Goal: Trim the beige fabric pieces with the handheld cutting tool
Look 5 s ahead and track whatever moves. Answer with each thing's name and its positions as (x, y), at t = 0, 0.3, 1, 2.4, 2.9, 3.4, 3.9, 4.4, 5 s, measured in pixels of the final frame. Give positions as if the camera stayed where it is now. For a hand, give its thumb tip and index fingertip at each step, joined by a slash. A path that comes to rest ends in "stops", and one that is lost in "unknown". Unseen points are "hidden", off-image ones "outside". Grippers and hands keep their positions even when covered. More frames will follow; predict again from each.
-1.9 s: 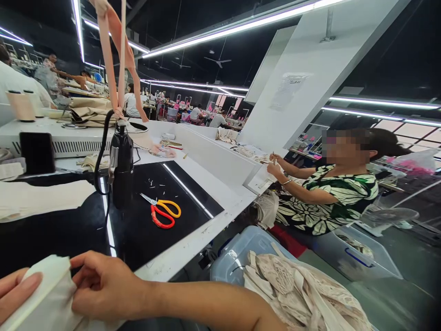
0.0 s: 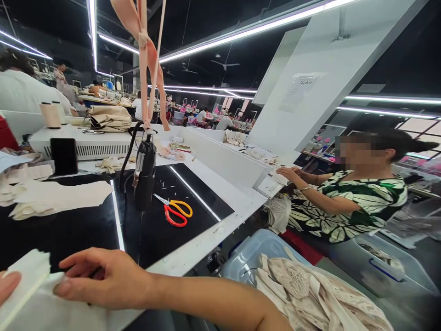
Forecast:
beige fabric piece: (34, 296) (41, 291) (37, 244) (58, 191) stops
beige fabric piece: hidden hidden hidden outside outside outside (53, 257) (51, 264) (42, 277)
right hand: (44, 316)/(50, 272) outside/(41, 300) (92, 222)/(84, 225) (88, 202)/(82, 204) unknown

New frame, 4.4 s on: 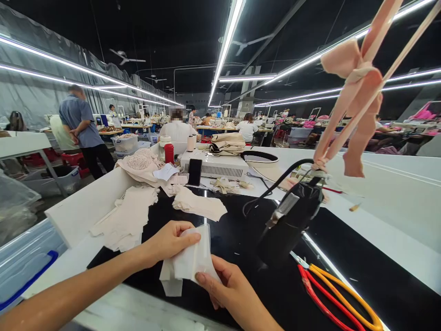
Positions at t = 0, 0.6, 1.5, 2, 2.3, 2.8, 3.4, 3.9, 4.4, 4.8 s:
black handheld cutting tool: (293, 218) (293, 218) (293, 218) (293, 218) (293, 218) (296, 206) (293, 238) (278, 235) (280, 239) (278, 239)
beige fabric piece: (187, 259) (183, 266) (192, 261) (193, 263) (199, 262) stops
left hand: (209, 236)/(192, 244) (201, 239)/(181, 249) (204, 304)/(209, 281) (201, 295)/(208, 288) (205, 289)/(207, 289) (211, 290)/(208, 302) (209, 290)/(213, 300) (214, 292)/(217, 300) (216, 290)/(214, 296) (217, 291)/(221, 298)
right hand: (192, 271)/(194, 278) (180, 290)/(197, 298) (225, 240)/(210, 232) (233, 260)/(209, 252) unknown

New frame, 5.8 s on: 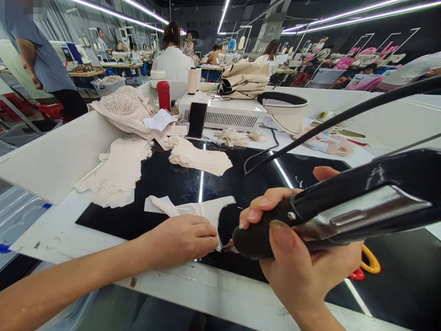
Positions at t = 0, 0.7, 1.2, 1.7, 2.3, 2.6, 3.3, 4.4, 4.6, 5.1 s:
black handheld cutting tool: (343, 208) (351, 198) (351, 199) (349, 199) (341, 197) (345, 207) (374, 190) (362, 192) stops
beige fabric piece: (198, 211) (198, 213) (198, 213) (199, 213) (199, 214) (201, 217) (199, 244) (192, 240) stops
left hand: (215, 244)/(213, 250) (212, 246)/(218, 246) (212, 246)/(217, 246) (215, 249)/(218, 250) (214, 252)/(219, 250) (208, 251)/(216, 246) (229, 251)/(232, 254) (228, 246)/(236, 239) stops
right hand: (269, 212)/(318, 171) (274, 205)/(308, 196) (274, 209)/(299, 201) (272, 210)/(298, 199) (254, 205)/(290, 196) (258, 215)/(297, 196) (303, 187)/(346, 185) (302, 190)/(342, 182) (301, 190)/(340, 184) (297, 191)/(341, 185)

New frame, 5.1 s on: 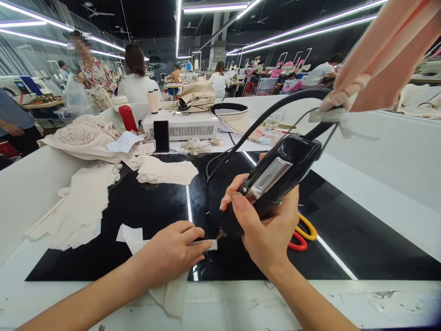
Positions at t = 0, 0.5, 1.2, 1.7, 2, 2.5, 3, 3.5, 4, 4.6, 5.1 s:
black handheld cutting tool: (271, 180) (281, 185) (276, 190) (259, 180) (248, 181) (272, 183) (273, 184) (273, 183) (251, 182) (266, 182) (263, 189)
left hand: (204, 253)/(211, 243) (204, 254)/(211, 244) (194, 247)/(200, 250) (192, 248)/(198, 250) (192, 246)/(196, 252) (192, 245)/(196, 250) (206, 250)/(209, 254) (198, 248)/(201, 252) (198, 249)/(203, 253) (198, 249)/(203, 253) (197, 248)/(198, 255)
right hand: (227, 189)/(252, 177) (231, 192)/(256, 184) (227, 200)/(256, 184) (218, 189)/(242, 181) (211, 189)/(235, 181) (228, 191)/(254, 184) (227, 195)/(253, 183) (227, 193)/(254, 184) (208, 192)/(233, 179) (221, 192)/(246, 182) (216, 198)/(241, 184)

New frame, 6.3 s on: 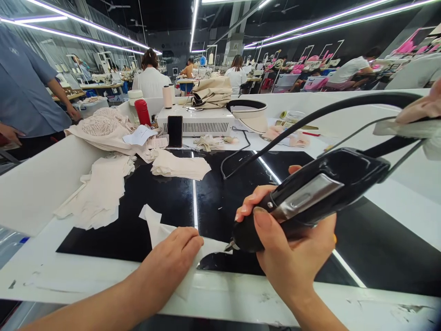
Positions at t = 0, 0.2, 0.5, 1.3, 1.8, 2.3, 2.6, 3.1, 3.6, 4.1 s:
black handheld cutting tool: (307, 196) (308, 199) (307, 198) (309, 202) (307, 195) (285, 187) (270, 184) (270, 184) (263, 178) (265, 173)
beige fabric piece: (183, 247) (183, 242) (183, 240) (181, 236) (179, 235) (180, 237) (180, 236) (181, 234) stops
left hand: (187, 247)/(203, 246) (186, 243)/(203, 240) (186, 242)/(201, 244) (200, 247)/(203, 241) (216, 292)/(214, 249) (217, 302)/(217, 255) (215, 302)/(216, 255) (207, 285)/(209, 251) stops
right hand: (245, 204)/(282, 187) (244, 205)/(282, 189) (244, 205)/(285, 190) (241, 209)/(286, 186) (241, 203)/(272, 190) (232, 196)/(261, 191) (224, 190)/(251, 184) (221, 193)/(251, 186) (218, 188)/(247, 181) (219, 184)/(243, 174)

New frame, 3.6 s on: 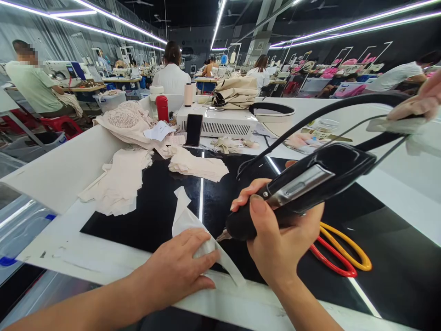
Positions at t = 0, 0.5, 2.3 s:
black handheld cutting tool: (299, 188) (302, 183) (336, 203)
beige fabric piece: (194, 231) (194, 231) (184, 235)
left hand: (215, 284)/(218, 254) (213, 286)/(217, 253) (188, 240)/(195, 234)
right hand: (245, 192)/(278, 189) (246, 188)/(274, 181) (279, 214)/(315, 199)

